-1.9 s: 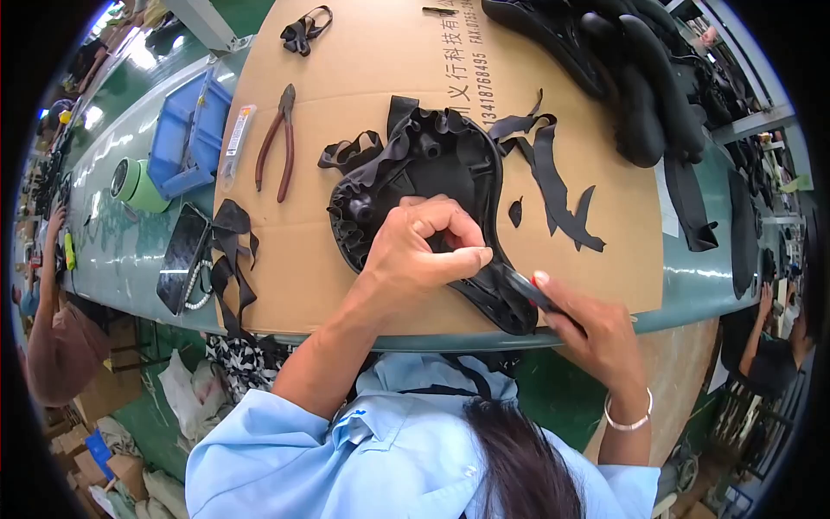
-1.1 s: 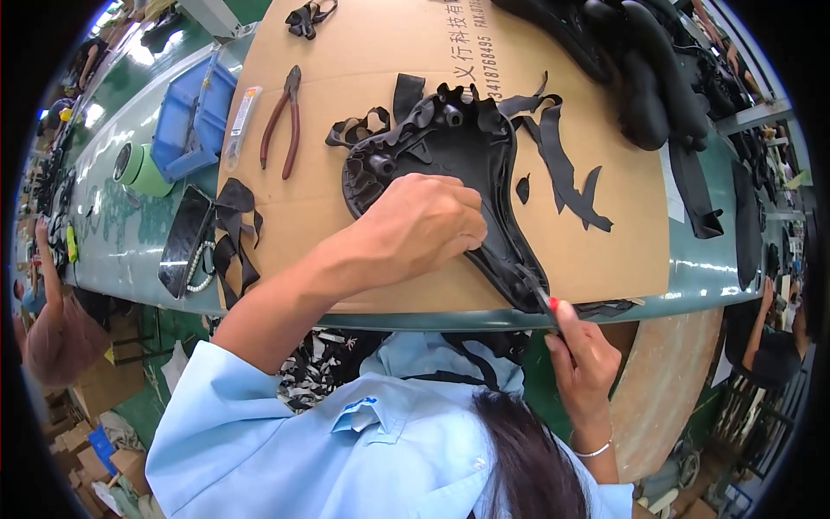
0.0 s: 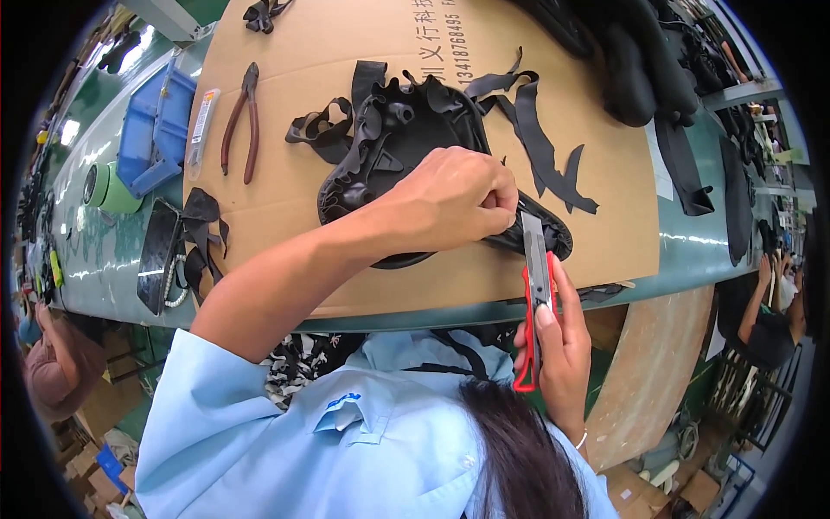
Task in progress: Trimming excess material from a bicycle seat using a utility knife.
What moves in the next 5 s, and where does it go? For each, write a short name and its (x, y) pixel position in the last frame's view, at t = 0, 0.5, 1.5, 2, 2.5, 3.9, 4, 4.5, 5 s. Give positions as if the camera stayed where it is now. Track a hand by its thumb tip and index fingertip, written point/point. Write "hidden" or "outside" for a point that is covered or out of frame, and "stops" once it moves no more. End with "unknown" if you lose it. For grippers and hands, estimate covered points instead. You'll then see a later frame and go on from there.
red utility knife: (537, 296) (530, 292) (512, 124) (540, 262) (524, 303) (529, 210) (525, 218) (513, 245) (541, 238)
black bicycle seat: (428, 175) (436, 169) (407, 221) (388, 212) (393, 209) (387, 178) (381, 175) (392, 170) (429, 301)
black strip of seat cover: hidden hidden hidden hidden hidden (474, 146) (481, 147) (423, 99) (428, 64)
left hand: (501, 216)/(496, 210) (512, 196)/(501, 194) (372, 208)/(347, 199) (478, 238)/(465, 254) (455, 205)/(436, 245) (464, 145)/(462, 125) (478, 138)/(471, 127) (394, 22)/(393, 70) (432, 11)/(446, 93)
right hand: (542, 309)/(551, 261) (548, 296)/(544, 252) (504, 144)/(501, 121) (549, 290)/(547, 238) (521, 333)/(539, 279) (534, 236)/(527, 179) (526, 237)/(516, 184) (510, 273)/(526, 217) (553, 264)/(533, 208)

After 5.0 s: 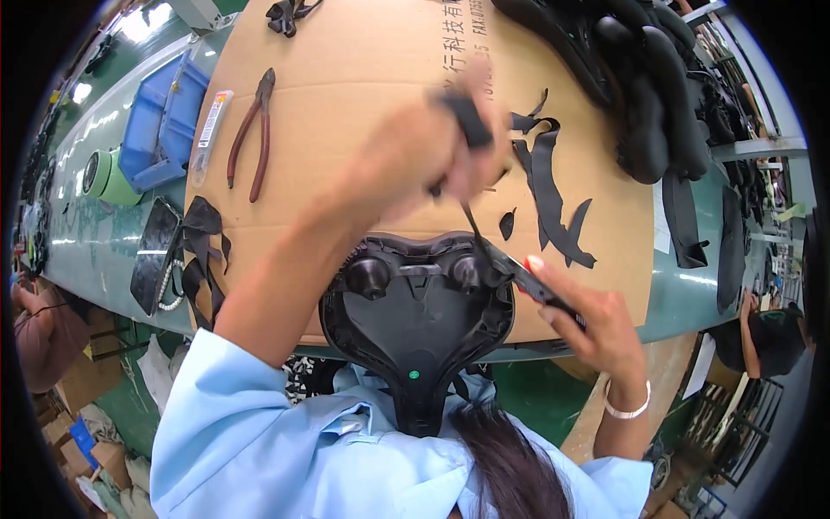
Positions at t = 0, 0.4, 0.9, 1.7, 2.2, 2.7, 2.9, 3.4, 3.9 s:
red utility knife: (538, 289) (532, 354) (534, 283) (593, 273) (598, 267) (530, 184) (533, 209) (541, 252) (529, 271)
black bicycle seat: (415, 318) (429, 307) (414, 297) outside outside outside hidden hidden hidden
black bicycle seat: (560, 36) (560, 36) (560, 36) (547, 31) (486, 162) (445, 197) (441, 199) (434, 201) (436, 205)
black strip of seat cover: (464, 130) (415, 145) (311, 212) (407, 79) stops
left hand: (471, 55)/(471, 149) outside/(295, 4) (365, 191)/(367, 135) (507, 19)/outside (373, 220)/(384, 190) (502, 218)/(477, 219) (497, 224)/(477, 218) (483, 223)/(469, 219) (481, 231)/(466, 232)
right hand: (545, 314)/(535, 260) (523, 375)/(549, 325) (484, 317)/(534, 267) (567, 272)/(579, 259) (567, 267)/(587, 255) (495, 224)/(525, 198) (500, 254)/(531, 210) (516, 294)/(540, 236) (530, 299)/(543, 250)

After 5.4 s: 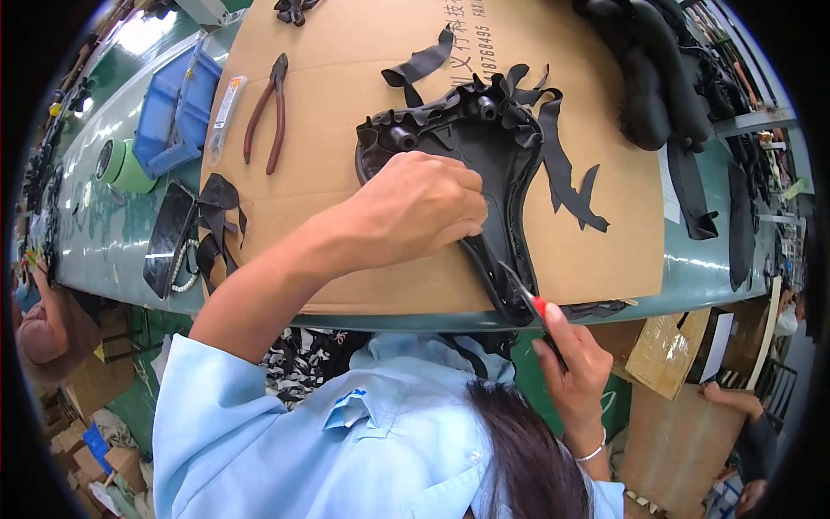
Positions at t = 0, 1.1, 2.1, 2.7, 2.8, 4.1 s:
red utility knife: (538, 311) (509, 321) (507, 137) (518, 225) (516, 226) (534, 240)
black bicycle seat: (464, 182) (449, 205) (424, 212) (397, 220) (396, 223) (391, 211)
left hand: (470, 238)/(471, 224) (516, 225)/(501, 215) (367, 159)/(349, 157) (475, 227)/(461, 237) (473, 226)/(461, 239) (495, 167)/(466, 157)
right hand: (537, 341)/(547, 305) (512, 327)/(524, 277) (498, 167)/(502, 145) (545, 262)/(523, 209) (546, 263)/(522, 209) (532, 263)/(541, 211)

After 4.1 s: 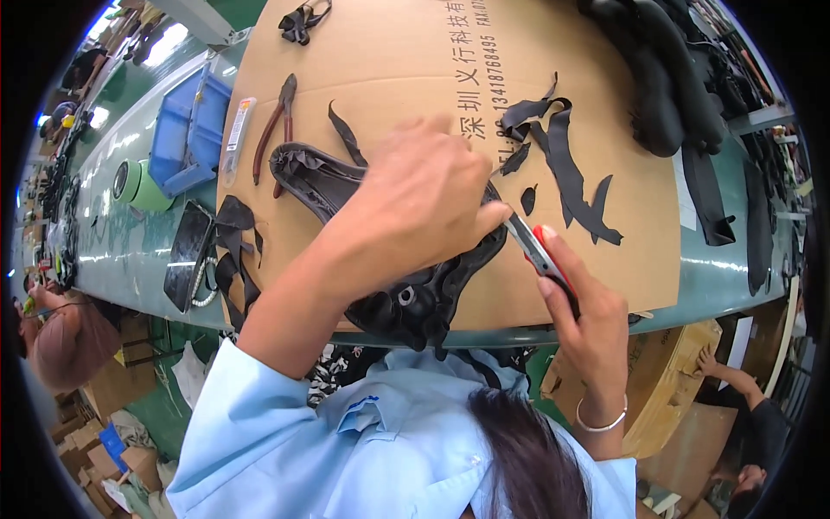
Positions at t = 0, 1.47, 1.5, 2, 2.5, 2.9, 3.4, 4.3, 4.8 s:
red utility knife: (543, 259) (595, 254) (593, 253) (557, 318) (586, 311) (689, 209) (606, 262) (575, 251) (564, 246)
black bicycle seat: (396, 240) (462, 275) (463, 293) (441, 318) (445, 308) (373, 53) outside hidden hidden
black bicycle seat: hidden hidden hidden hidden hidden outside outside (450, 174) (449, 198)
black strip of seat cover: hidden (453, 201) (455, 213) (425, 104) (369, 101) (322, 131) stops
left hand: (502, 189)/(472, 179) (413, 171)/(405, 205) (416, 186)/(407, 217) outside/(286, 17) (341, 117)/(318, 89) (324, 32)/(338, 31) outside (437, 103)/(416, 93) (496, 200)/(480, 202)
right hand: (541, 283)/(550, 230) (598, 271)/(596, 225) (595, 271)/(589, 224) (559, 351)/(570, 294) (527, 345)/(591, 286) (655, 205)/(680, 181) (589, 249)/(604, 235) (553, 270)/(571, 244) (557, 266)/(579, 220)

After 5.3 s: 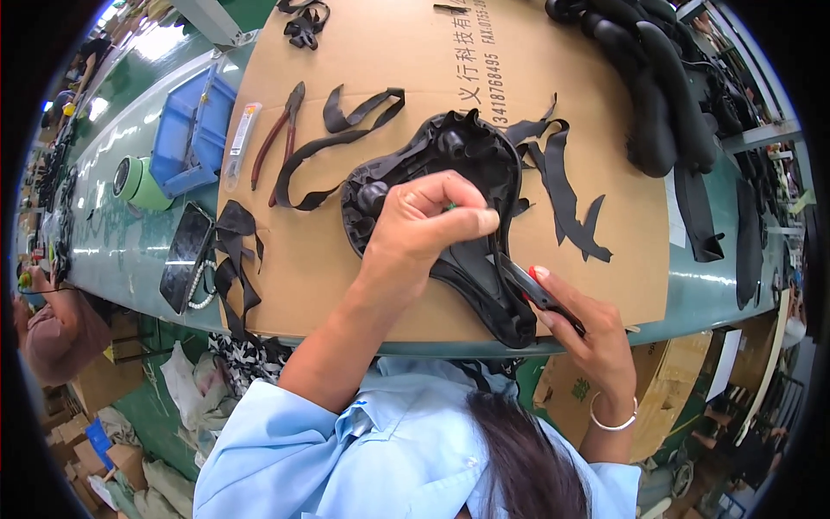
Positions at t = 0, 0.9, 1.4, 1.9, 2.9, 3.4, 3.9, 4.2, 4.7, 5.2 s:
red utility knife: (539, 297) (576, 355) (532, 314) (621, 314) (573, 326) (531, 190) (522, 307) (532, 313) (541, 249) (516, 320)
black bicycle seat: (444, 214) (460, 220) (455, 213) (447, 241) (458, 246) (423, 241) (426, 239) (421, 234) (420, 226) (464, 246)
black strip of seat cover: hidden hidden hidden hidden hidden hidden hidden hidden (503, 190) (484, 101)
left hand: (485, 214)/(478, 213) (500, 379)/(497, 355) (474, 261)/(476, 256) (506, 274)/(500, 263) (511, 166)/(509, 150) (470, 254)/(453, 247) (466, 255)/(461, 259) (459, 271)/(453, 282) (512, 172)/(490, 185) (539, 133)/(549, 133)
right hand: (544, 318)/(544, 269) (561, 374)/(586, 333) (538, 347)/(531, 309) (601, 342)/(617, 292) (542, 348)/(540, 312) (522, 225)/(526, 200) (535, 349)/(529, 294) (546, 341)/(547, 295) (543, 283)/(553, 227) (508, 341)/(539, 287)

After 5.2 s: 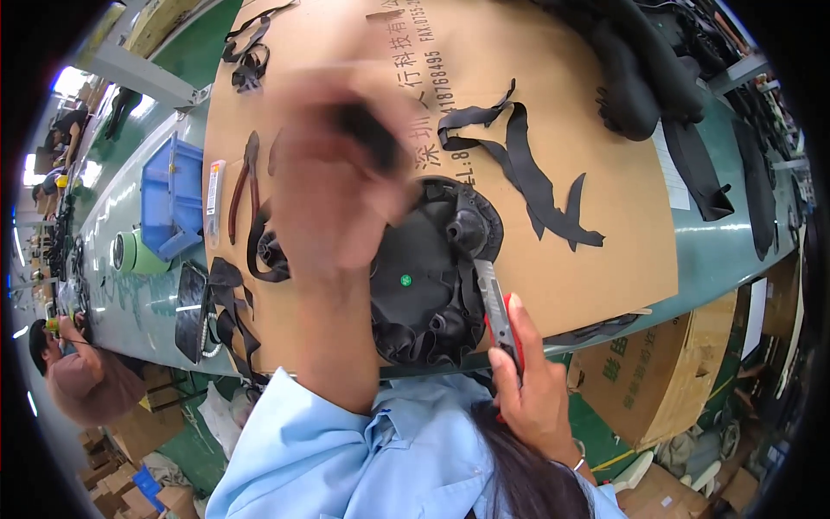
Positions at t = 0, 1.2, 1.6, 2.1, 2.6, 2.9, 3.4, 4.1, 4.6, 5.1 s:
red utility knife: (502, 331) (500, 332) (542, 269) (539, 359) (540, 378) (542, 246) (602, 263) (597, 275) (551, 274) (490, 273)
black bicycle seat: (412, 275) (398, 226) (439, 321) (434, 354) (452, 335) (436, 325) (200, 26) (200, 26) (200, 26) hidden
black bicycle seat: hidden hidden hidden hidden hidden outside outside (387, 70) (396, 249) (390, 263)
black strip of seat cover: (370, 136) (463, 187) (408, 234) (309, 203) (272, 179) (358, 191) (358, 191) (358, 191) hidden hidden
left hand: (385, 173)/(422, 158) (444, 153)/(438, 152) (387, 230)/(375, 230) (248, 112)/(293, 147) (265, 144)/(258, 144) (397, 278)/(391, 235) (374, 8)/(372, 4) (464, 163)/(500, 127) (481, 257)/(445, 269) (448, 273)/(434, 278)
right hand: (497, 353)/(523, 293) (494, 349)/(514, 294) (554, 288)/(523, 244) (549, 388)/(546, 335) (525, 400)/(569, 354) (488, 290)/(536, 221) (583, 266)/(598, 245) (572, 282)/(586, 261) (531, 299)/(545, 272) (512, 300)/(494, 251)

